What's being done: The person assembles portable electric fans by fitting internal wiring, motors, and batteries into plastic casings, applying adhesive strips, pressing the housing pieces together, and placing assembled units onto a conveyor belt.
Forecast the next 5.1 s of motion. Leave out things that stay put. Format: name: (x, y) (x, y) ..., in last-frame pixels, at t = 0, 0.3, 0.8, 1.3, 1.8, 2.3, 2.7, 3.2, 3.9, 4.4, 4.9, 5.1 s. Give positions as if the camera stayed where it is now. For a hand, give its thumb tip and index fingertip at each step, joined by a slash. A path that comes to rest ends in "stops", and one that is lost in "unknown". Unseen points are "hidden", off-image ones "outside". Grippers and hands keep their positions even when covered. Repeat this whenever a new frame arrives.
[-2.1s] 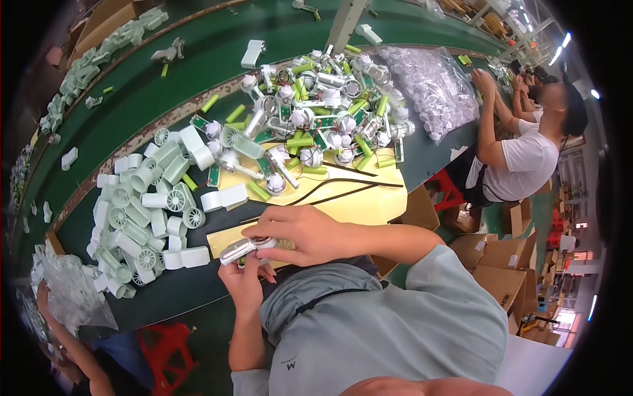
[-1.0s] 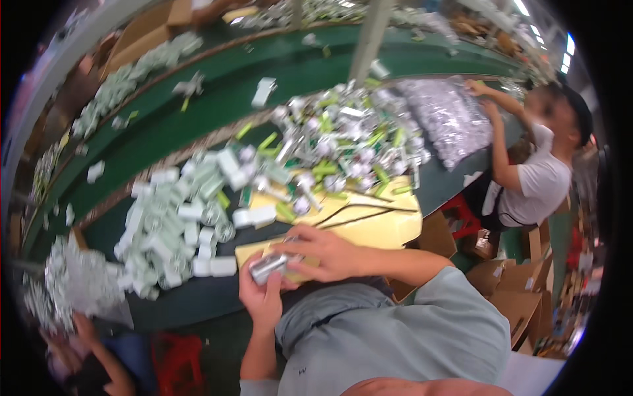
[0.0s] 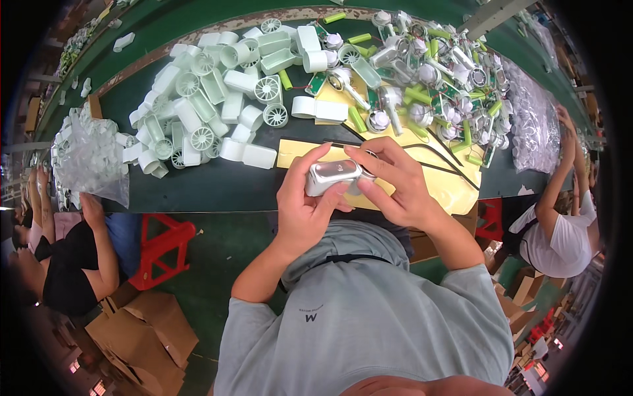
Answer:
mint handheld fan with silver faceplate: (340, 175) (336, 173) (322, 175) (324, 175) (318, 181) (314, 184) (330, 183) (328, 180) (335, 180) (346, 175) outside outside
mint plastic fan casing: (248, 153) (248, 153) (248, 153) (248, 153) (248, 153) (248, 153) (248, 153) (248, 153) (248, 153) (248, 153) (248, 153) (222, 153)
left hand: (342, 186)/(326, 146) (335, 184)/(315, 144) (318, 175)/(313, 156) (334, 183)/(327, 157) (336, 189)/(325, 165) (342, 199)/(327, 173) (350, 195)/(340, 164) (334, 190)/(331, 173) (334, 194)/(334, 170) (338, 186)/(341, 164) (272, 169)/(280, 137) (254, 175)/(270, 146)
right hand: (362, 182)/(349, 150) (358, 182)/(344, 148) (351, 185)/(336, 151) (349, 153)/(345, 158) (347, 150)/(341, 156) (351, 148)/(353, 162) (363, 149)/(358, 161) (363, 147)/(352, 159) (375, 145)/(352, 152) (379, 139)/(356, 147) outside/(371, 7) outside

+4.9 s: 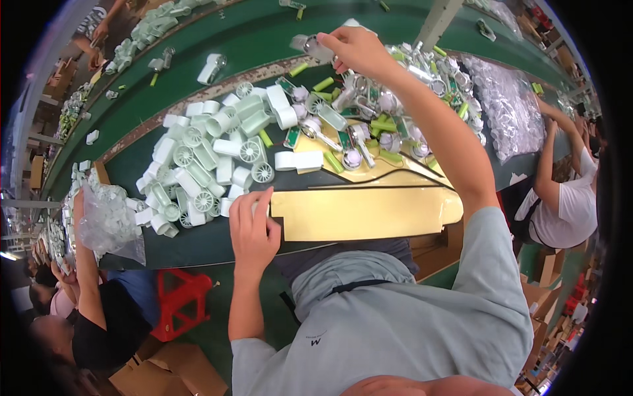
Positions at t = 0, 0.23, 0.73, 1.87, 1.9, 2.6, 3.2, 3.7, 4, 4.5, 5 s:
mint handheld fan with silver faceplate: (313, 46) (293, 21) (175, 79) stops
mint plastic fan casing: (229, 207) (221, 210) (293, 204) (320, 210) (319, 212) (290, 199) (300, 205) (295, 205) (305, 200) (290, 204) (286, 200)
fan faceplate with motor and wired green battery: (292, 4) (292, 4) (292, 4) (385, 181) (386, 181) (334, 222) (344, 213) (352, 206) (355, 206) (340, 221) (325, 236)
left hand: (267, 218)/(268, 189) (253, 225)/(261, 198) (291, 217)/(281, 204) (308, 205)/(329, 199) (307, 206)/(329, 200) (299, 209)/(284, 186) (262, 235)/(279, 221) (263, 236)/(267, 223) (208, 253)/(219, 260) (252, 287)/(247, 297) (305, 204)/(298, 190)
right hand: (315, 41)/(326, 50) (306, 36)/(311, 39) (300, 16)/(286, 11) (344, 232)/(307, 215) (343, 232)/(307, 215) (313, 225)/(312, 213) (321, 211)/(321, 202) (322, 209)/(323, 202) (328, 207)/(328, 201) (314, 207)/(315, 202) (312, 215)/(306, 201)

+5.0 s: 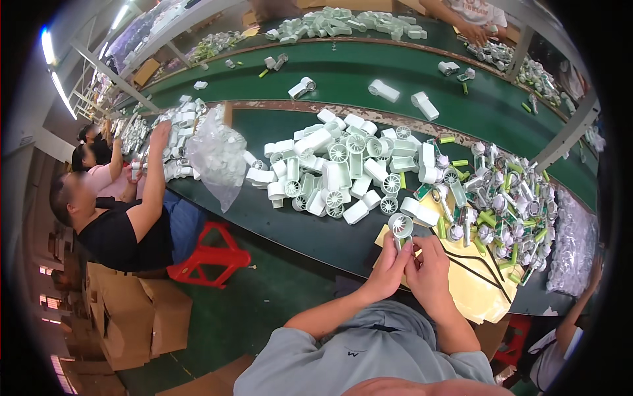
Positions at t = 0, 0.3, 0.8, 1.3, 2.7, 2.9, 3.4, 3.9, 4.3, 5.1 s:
mint plastic fan casing: (401, 233) (370, 234) (346, 234) (359, 230) (398, 261) (398, 259) (415, 225) (408, 274) stops
fan faceplate with motor and wired green battery: (404, 272) (393, 276) (350, 277) (349, 275) (382, 288) (382, 288) (406, 285) (419, 260) (416, 255) (415, 263)
left hand: (406, 244)/(405, 231) (372, 245)/(376, 228) (338, 236)/(358, 220) (353, 232)/(369, 239) (394, 267)/(413, 247) (397, 263)/(414, 250) (401, 239)/(404, 204) (396, 261)/(414, 258) (392, 259)/(409, 265) (395, 270)/(410, 264)
right hand: (408, 255)/(411, 241) (395, 279)/(397, 251) (372, 253)/(373, 242) (391, 264)/(395, 258) (415, 268)/(414, 261) (413, 262)/(412, 258) (391, 292)/(424, 271) (428, 266)/(434, 241) (425, 264)/(426, 246) (426, 271)/(427, 249)

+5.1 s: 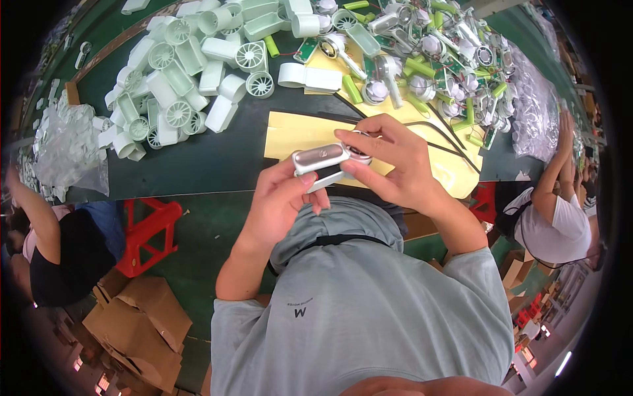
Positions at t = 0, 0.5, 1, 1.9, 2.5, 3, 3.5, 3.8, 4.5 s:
mint plastic fan casing: (328, 177) (329, 180) (317, 176) (343, 169) (348, 163) (363, 143) (361, 130) (345, 114) outside
fan faceplate with motor and wired green battery: (331, 155) (331, 163) (334, 158) (348, 141) (360, 137) (351, 145) (348, 142) (334, 135) outside
left hand: (305, 174)/(325, 156) (326, 190)/(328, 157) (327, 181)/(319, 142) (351, 154)/(340, 123) (343, 145)/(343, 125) (340, 149)/(341, 118) (335, 147)/(337, 121) (323, 136)/(324, 110) (297, 44)/(321, 10)
right hand: (352, 162)/(342, 132) (356, 172)/(340, 143) (356, 166)/(338, 139) (359, 109)/(354, 126) (379, 104)/(361, 116) (390, 96)/(358, 109) (376, 99)/(353, 107) (351, 111)/(340, 94) outside

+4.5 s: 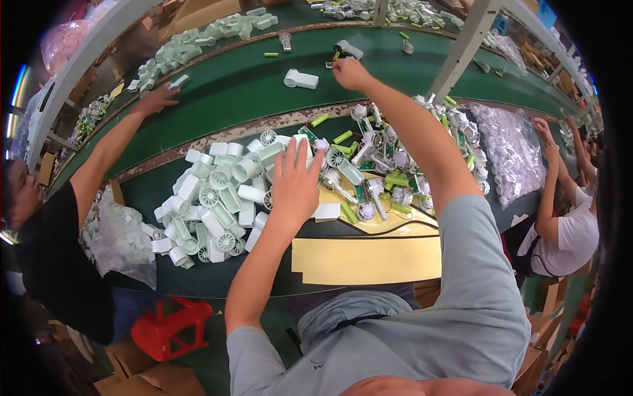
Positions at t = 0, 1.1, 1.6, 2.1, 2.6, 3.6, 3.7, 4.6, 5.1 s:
mint plastic fan casing: (302, 149) (325, 244) (337, 250) (332, 248) (293, 252) (305, 266) (327, 256) (331, 254) (324, 265)
fan faceplate with motor and wired green battery: (333, 63) (364, 211) (354, 274) (350, 286) (310, 283) (297, 300) (314, 293) (317, 292) (312, 294)
black adhesive foam pad: hidden hidden hidden hidden hidden (351, 265) (356, 261) (336, 263) (324, 267)
left hand: (305, 180)/(318, 150) (304, 224)/(331, 214) (310, 238)/(339, 228) (333, 253)/(318, 225) (291, 268)/(291, 240) (290, 278)/(310, 260) (321, 267)/(328, 248) (325, 266)/(331, 244) (320, 269)/(333, 243)
right hand: (332, 72)/(334, 70) (402, 175)/(373, 184) (383, 282)/(369, 253) (370, 299)/(356, 282) (351, 309)/(338, 292) (355, 264)/(358, 259) (361, 262)/(364, 255) (352, 265)/(347, 254) (344, 267)/(337, 259)

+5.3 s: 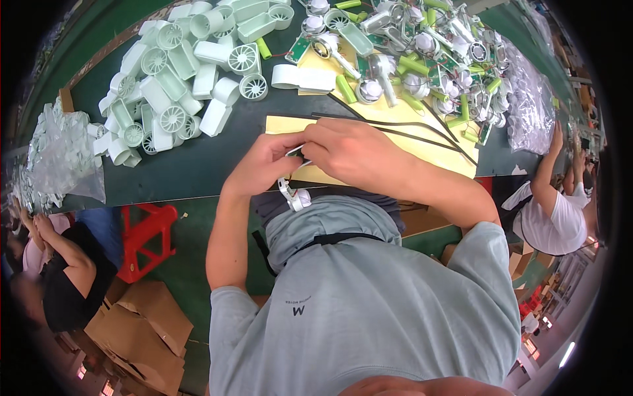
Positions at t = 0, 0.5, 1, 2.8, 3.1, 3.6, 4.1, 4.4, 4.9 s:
mint plastic fan casing: (300, 155) (325, 135) (328, 143) (334, 168) (334, 169) (331, 170) (331, 171) (329, 172) (338, 161)
fan faceplate with motor and wired green battery: (294, 196) (308, 205) (350, 160) (338, 146) (335, 154) (338, 154) (339, 152) (338, 154) (356, 172)
black adhesive foam pad: (302, 155) hidden hidden (324, 164) hidden hidden hidden hidden hidden
left hand: (294, 162)/(318, 136) (293, 162)/(313, 102) (304, 153)/(320, 132) (300, 163)/(323, 152) (301, 170)/(322, 151) (330, 178)/(327, 151) (334, 180)/(323, 158) (334, 180)/(325, 156) (338, 182)/(329, 143)
right hand: (327, 159)/(322, 149) (336, 217)/(352, 148) (373, 153)/(359, 127) (365, 160)/(346, 135) (363, 166)/(340, 144) (368, 163)/(346, 142) (364, 162)/(343, 138) (363, 165)/(341, 142) (369, 136)/(342, 122)

